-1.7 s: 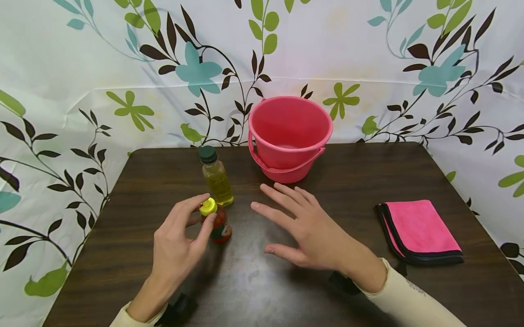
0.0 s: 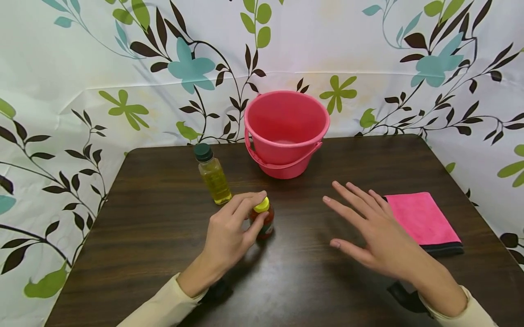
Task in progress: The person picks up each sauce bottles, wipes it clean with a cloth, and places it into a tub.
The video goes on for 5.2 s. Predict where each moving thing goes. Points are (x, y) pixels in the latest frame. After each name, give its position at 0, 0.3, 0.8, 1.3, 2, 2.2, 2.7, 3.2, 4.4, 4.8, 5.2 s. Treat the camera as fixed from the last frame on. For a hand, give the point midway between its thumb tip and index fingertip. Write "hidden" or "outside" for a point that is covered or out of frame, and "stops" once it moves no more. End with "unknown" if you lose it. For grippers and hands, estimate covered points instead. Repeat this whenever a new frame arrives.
red sauce bottle with yellow cap: (264, 216) (276, 215) (280, 214) stops
pink cloth with black trim: (420, 223) (420, 223) (420, 223) (420, 223) (420, 223) (420, 223) (420, 223) (417, 222) (409, 206) (395, 196) (379, 194)
left hand: (259, 206) (272, 203) (276, 202) stops
right hand: (320, 224) (323, 225) (337, 221) (369, 203) (375, 210) (375, 211) (376, 211) (378, 209) (393, 197) (391, 186) (388, 183)

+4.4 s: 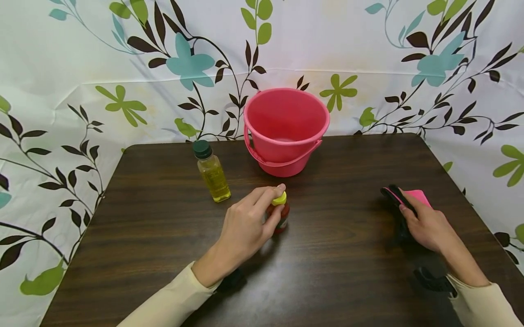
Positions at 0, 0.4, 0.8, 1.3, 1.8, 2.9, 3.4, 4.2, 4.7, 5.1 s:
pink cloth with black trim: (409, 207) (395, 197) (381, 195) (348, 204) (297, 214) (284, 205) (287, 205) (292, 215) stops
right hand: (392, 197) (390, 185) (387, 183) (351, 192) (290, 203) (268, 192) (270, 192) (279, 206) (278, 209) (278, 202)

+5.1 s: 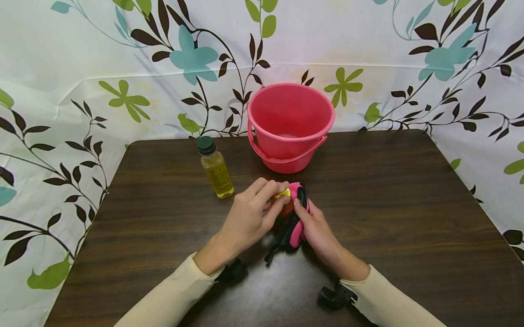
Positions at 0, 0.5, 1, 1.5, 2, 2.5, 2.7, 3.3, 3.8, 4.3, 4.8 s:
pink cloth with black trim: (296, 214) (297, 209) (305, 194) (306, 200) (304, 195) (298, 196) (298, 198) (299, 203) (298, 210) (298, 210) (299, 205)
right hand: (282, 199) (285, 193) (300, 185) (292, 193) (289, 193) (281, 195) (281, 198) (282, 199) (283, 205) (284, 203) (285, 190)

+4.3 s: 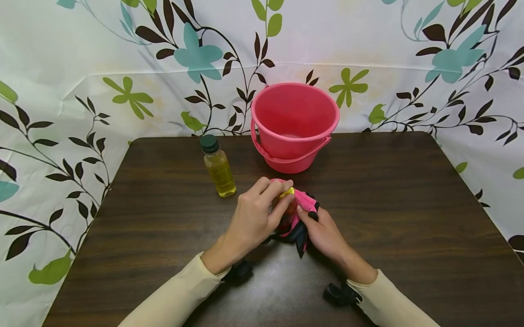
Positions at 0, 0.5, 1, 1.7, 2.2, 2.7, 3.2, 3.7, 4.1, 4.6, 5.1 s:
pink cloth with black trim: (300, 211) (302, 206) (307, 198) (314, 198) (312, 200) (305, 195) (300, 195) (299, 201) (301, 204) (300, 212) (300, 210)
right hand: (286, 203) (288, 190) (297, 183) (311, 178) (305, 178) (293, 179) (285, 187) (284, 198) (286, 202) (288, 207) (288, 207)

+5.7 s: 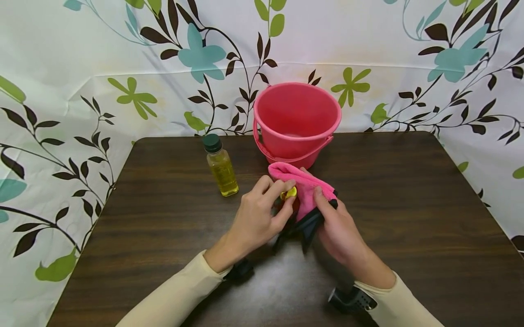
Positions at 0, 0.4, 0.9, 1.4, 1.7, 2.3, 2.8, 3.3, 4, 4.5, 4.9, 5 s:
pink cloth with black trim: (307, 196) (317, 185) (316, 193) (314, 194) (312, 194) (303, 191) (299, 194) (301, 201) (299, 205) (300, 194) (303, 183) (304, 181)
right hand: (298, 181) (317, 170) (314, 171) (309, 174) (304, 175) (288, 179) (284, 185) (287, 198) (287, 200) (288, 180) (298, 167) (300, 165)

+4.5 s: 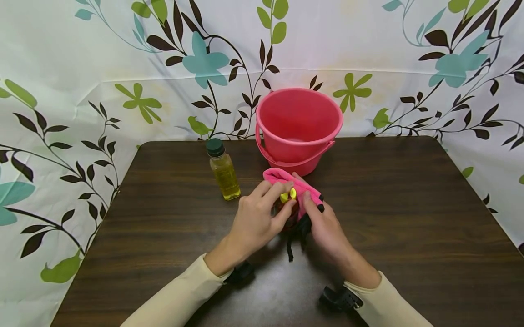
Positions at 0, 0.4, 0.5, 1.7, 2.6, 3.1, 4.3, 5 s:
pink cloth with black trim: (301, 197) (304, 186) (305, 184) (309, 190) (299, 193) (297, 195) (301, 210) (304, 205)
right hand: (289, 184) (299, 170) (301, 168) (302, 175) (286, 189) (284, 197) (288, 204) (290, 199)

